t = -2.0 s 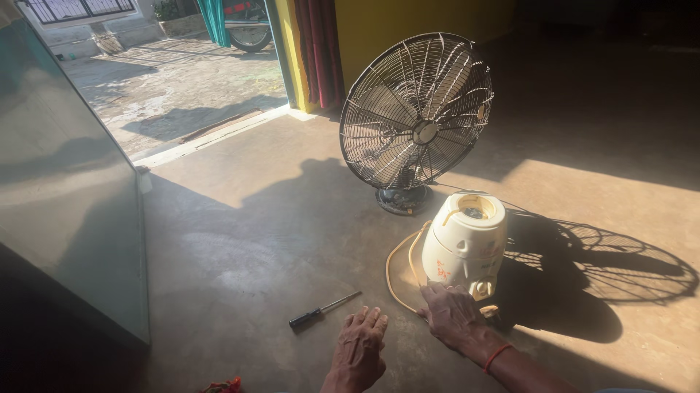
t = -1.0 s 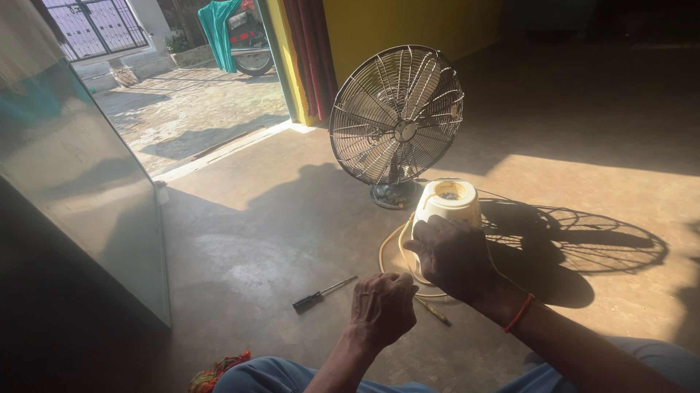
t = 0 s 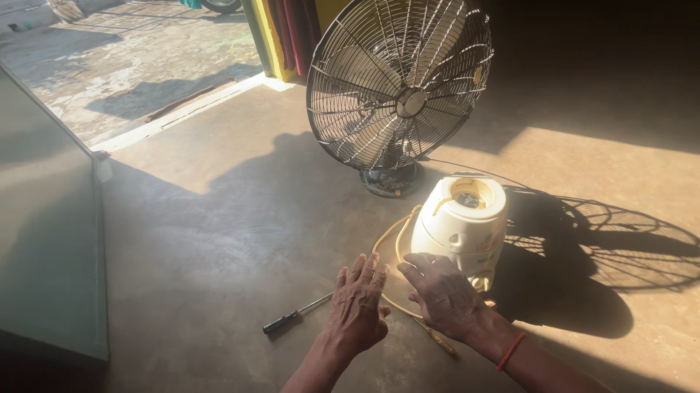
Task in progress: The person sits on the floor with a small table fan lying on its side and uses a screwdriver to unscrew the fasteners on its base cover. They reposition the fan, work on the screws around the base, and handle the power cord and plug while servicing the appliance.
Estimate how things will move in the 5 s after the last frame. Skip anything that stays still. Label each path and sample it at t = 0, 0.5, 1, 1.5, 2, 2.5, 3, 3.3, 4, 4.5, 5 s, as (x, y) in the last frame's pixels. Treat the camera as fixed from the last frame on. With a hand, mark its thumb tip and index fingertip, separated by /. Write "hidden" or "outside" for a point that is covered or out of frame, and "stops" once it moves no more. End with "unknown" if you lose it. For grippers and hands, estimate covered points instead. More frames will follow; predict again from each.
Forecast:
cream power cord with plug: (380, 242) (380, 242) (380, 242) (380, 242) (380, 242) (380, 242) (375, 266) (360, 257) (351, 262) stops
small yellow-handled screwdriver: (441, 343) (441, 343) (441, 343) (441, 343) hidden hidden hidden (409, 315) (404, 316) stops
left hand: (383, 311)/(381, 267) (377, 318)/(366, 269) (387, 331)/(396, 286) (351, 314)/(353, 270) (357, 328)/(372, 275) (387, 326)/(416, 281) (394, 332)/(411, 308) (370, 302)/(369, 310) (375, 318)/(381, 314) (377, 323)/(384, 316) (377, 324)/(385, 316)
right hand: (413, 299)/(401, 266) (410, 300)/(397, 263) (417, 307)/(404, 265) (413, 311)/(413, 293) (434, 339)/(424, 316) (430, 343)/(425, 324) (432, 338)/(424, 320) (431, 334)/(423, 322) (426, 339)/(418, 323) (422, 334)/(418, 322) (421, 335)/(416, 323)

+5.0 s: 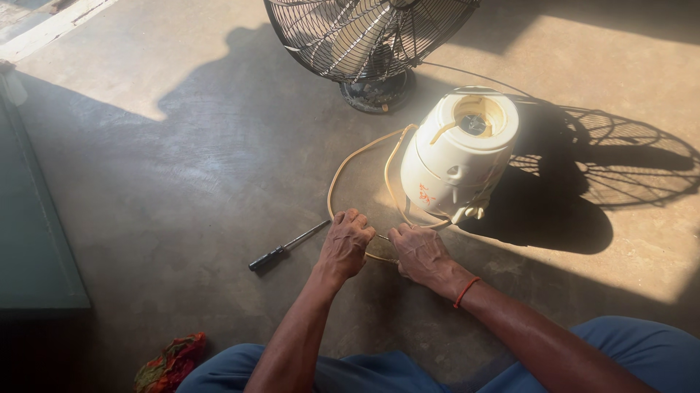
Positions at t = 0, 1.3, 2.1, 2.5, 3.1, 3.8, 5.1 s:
cream power cord with plug: (331, 188) (331, 183) (328, 186) (328, 186) (328, 186) (329, 190) (387, 176)
small yellow-handled screwdriver: (384, 237) (382, 235) (388, 221) (415, 200) (408, 200) (409, 229) (435, 256)
left hand: (360, 246)/(368, 239) (358, 242)/(370, 230) (366, 255)/(380, 206) (369, 247)/(398, 195) (376, 231)/(395, 184) (373, 247)/(387, 226) (405, 251)/(401, 234)
right hand: (404, 255)/(400, 244) (405, 249)/(399, 240) (409, 228)/(398, 221) (434, 203)/(421, 190) (422, 204)/(418, 183) (429, 234)/(427, 228) (418, 220)/(409, 217)

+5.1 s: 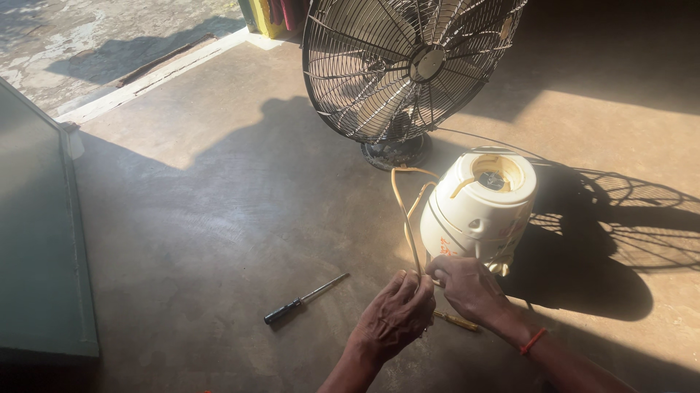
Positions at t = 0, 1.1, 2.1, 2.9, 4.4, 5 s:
cream power cord with plug: (409, 235) (522, 205) (567, 195) (556, 218) (538, 228) (538, 228)
left hand: (430, 313)/(425, 294) (458, 268)/(474, 250) (492, 267)/(512, 255) (501, 219)/(502, 188) (524, 201)/(515, 199) (503, 212)/(505, 194)
right hand: (441, 280)/(432, 277) (495, 219)/(496, 217) (554, 222)/(555, 194) (539, 236)/(542, 233) (487, 274)/(493, 279) (480, 277)/(479, 285)

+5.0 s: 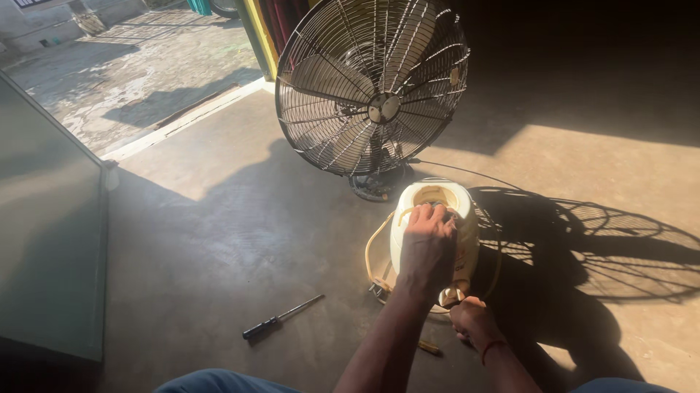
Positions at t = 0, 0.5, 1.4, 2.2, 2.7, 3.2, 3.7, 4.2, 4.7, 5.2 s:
white mixer grinder base: (434, 240) (433, 243) (415, 241) (401, 249) (378, 255) (379, 256) (391, 257) (386, 250) (462, 242) (390, 271)
left hand: (453, 242)/(454, 225) (458, 230)/(457, 227) (422, 248)/(429, 224) (388, 238)/(375, 212) (340, 255)/(329, 238) (348, 258)/(332, 231) (334, 221)/(322, 210) (317, 232)/(325, 220) (379, 237)/(387, 215) (308, 253)/(344, 264)
right hand: (453, 308)/(452, 317) (468, 313)/(467, 323) (472, 303)/(478, 316) (446, 272)/(437, 271) (441, 274)/(434, 263) (444, 267)/(423, 272) (456, 273)/(437, 286) (457, 259)/(446, 263) (543, 215)/(531, 223) (424, 222)/(432, 218)

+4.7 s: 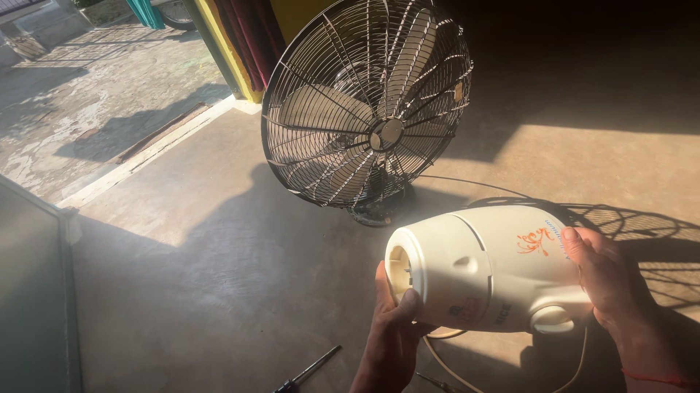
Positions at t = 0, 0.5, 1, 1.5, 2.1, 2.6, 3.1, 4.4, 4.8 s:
white mixer grinder base: (487, 271) (407, 307) (368, 298) (362, 297) (363, 284) (371, 284) (362, 288) (338, 291) (320, 295)
left hand: (409, 293)/(406, 255) (318, 302)/(357, 306) (293, 283)/(337, 298) (292, 285)/(327, 287) (299, 267)/(318, 264) (372, 256)/(348, 224) (400, 293)/(396, 248) (290, 283)/(288, 251) (267, 282)/(273, 254)
right hand: (569, 231)/(553, 237) (441, 251)/(446, 242) (400, 242)/(413, 251) (388, 244)/(406, 255) (404, 239)/(413, 253) (406, 249)/(401, 240) (431, 307)/(426, 298) (390, 319)/(390, 298) (411, 321)/(403, 301)

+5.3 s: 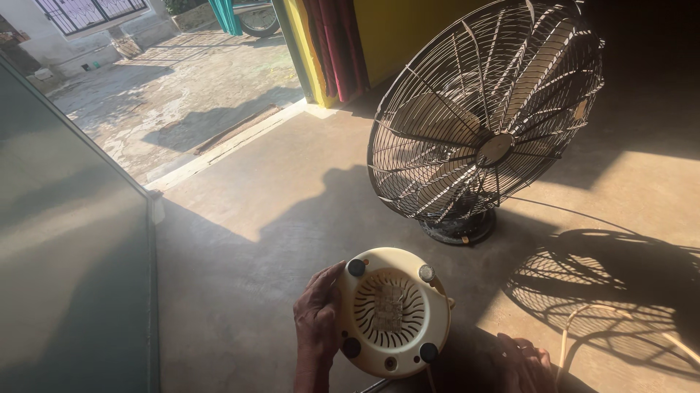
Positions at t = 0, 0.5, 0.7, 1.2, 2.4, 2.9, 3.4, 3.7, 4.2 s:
white mixer grinder base: (392, 312) (397, 312) (396, 312) (401, 309) (386, 306) (388, 295) (387, 299) stops
black-handled screwdriver: (374, 385) outside hidden hidden (505, 344) (499, 328) (494, 314) (481, 318) (463, 321)
left hand: (333, 299)/(342, 262) (336, 289)/(346, 263) (337, 287)/(347, 264) (342, 288)/(352, 262) (328, 280)/(336, 262) (335, 286)/(343, 265) stops
right hand: (497, 353)/(487, 331) (357, 388)/(348, 370) (352, 368)/(345, 349) (399, 340)/(397, 320) (557, 308)/(522, 303) unknown

